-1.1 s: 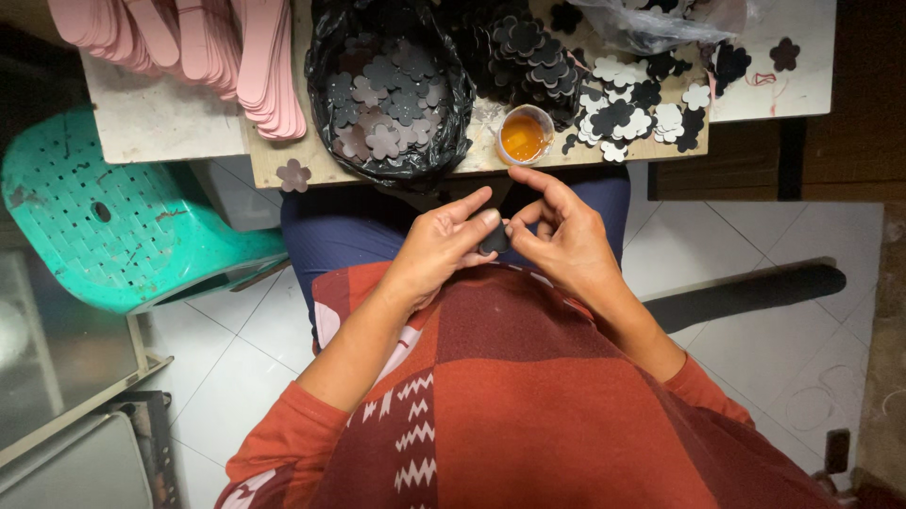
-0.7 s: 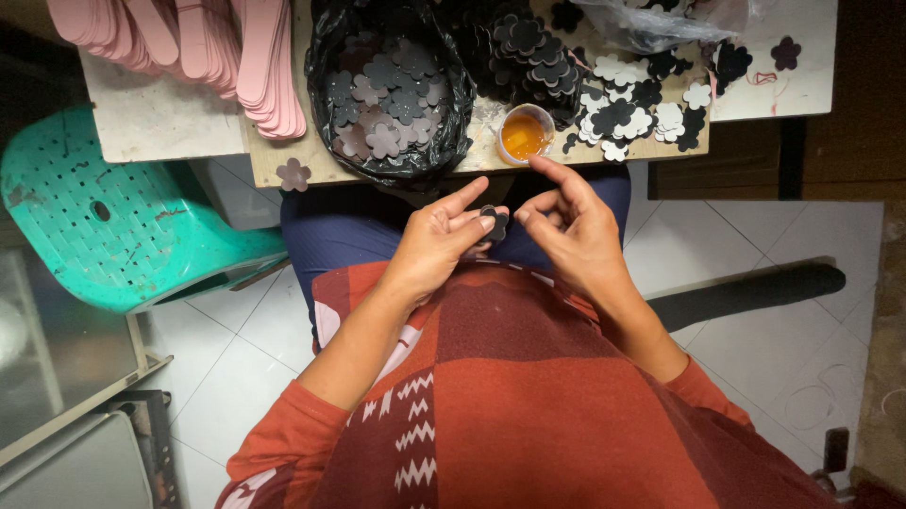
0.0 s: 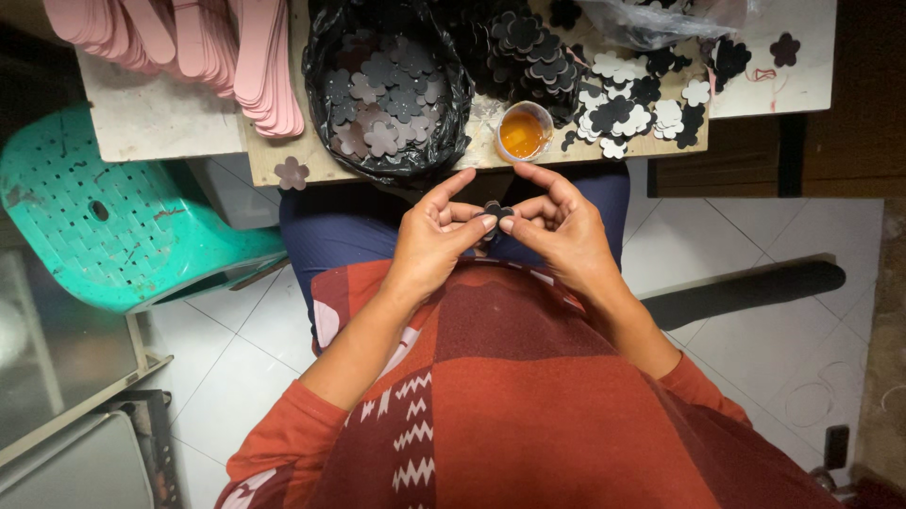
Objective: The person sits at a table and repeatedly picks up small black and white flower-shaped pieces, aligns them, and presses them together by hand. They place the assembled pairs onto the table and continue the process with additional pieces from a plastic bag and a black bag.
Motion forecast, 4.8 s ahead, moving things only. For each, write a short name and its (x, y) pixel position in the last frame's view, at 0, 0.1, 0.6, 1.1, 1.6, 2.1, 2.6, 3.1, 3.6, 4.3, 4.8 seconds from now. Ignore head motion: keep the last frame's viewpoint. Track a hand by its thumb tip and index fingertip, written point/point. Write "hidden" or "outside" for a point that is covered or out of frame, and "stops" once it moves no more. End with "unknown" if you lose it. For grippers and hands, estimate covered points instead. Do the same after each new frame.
black layered flower piece: (497, 216) (497, 217) (498, 217) (503, 210) (500, 212) (490, 209) (492, 220) (526, 139) hidden hidden hidden
left hand: (488, 219)/(471, 171) (489, 222)/(473, 171) (491, 222)/(473, 172) (483, 235)/(490, 211) (493, 219)/(486, 188) (482, 215)/(473, 182) (489, 220)/(485, 191) (474, 205)/(468, 179) (466, 207)/(465, 184) (473, 214)/(473, 191) (489, 214)/(489, 192)
right hand: (506, 225)/(518, 167) (508, 223)/(518, 167) (509, 221)/(520, 166) (516, 210)/(530, 161) (509, 216)/(522, 163) (510, 214)/(522, 164) (501, 236)/(513, 178) (526, 142)/(553, 79) (614, 81)/(654, 28) (606, 118)/(646, 26) (620, 139)/(662, 76)

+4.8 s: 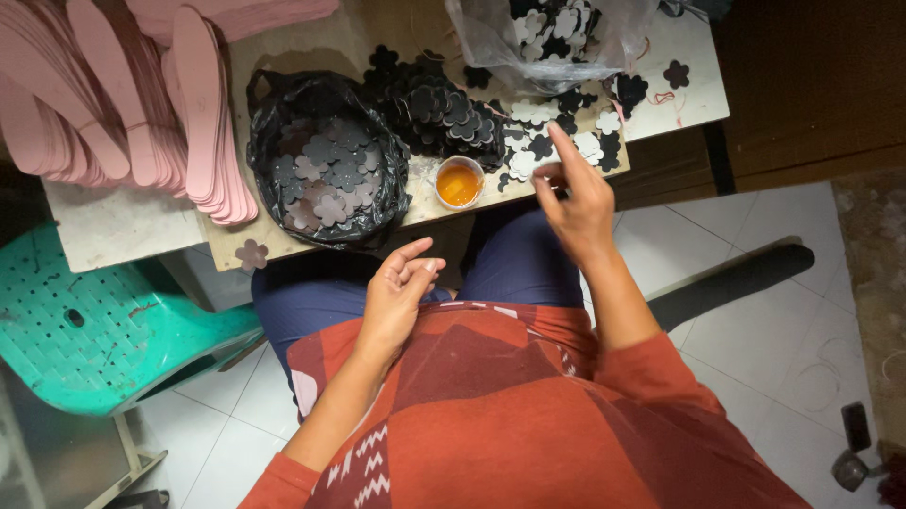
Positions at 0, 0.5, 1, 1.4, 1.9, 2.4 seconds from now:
white flower piece: (546, 173) (460, 251) (442, 246) (446, 250) stops
left hand: (434, 262)/(433, 241) (460, 262)/(452, 229) (436, 250)/(434, 225) stops
right hand: (535, 177)/(551, 121) (480, 257)/(501, 201) (489, 246)/(469, 231) (482, 254)/(463, 241) (469, 266)/(443, 248) (477, 269)/(450, 252)

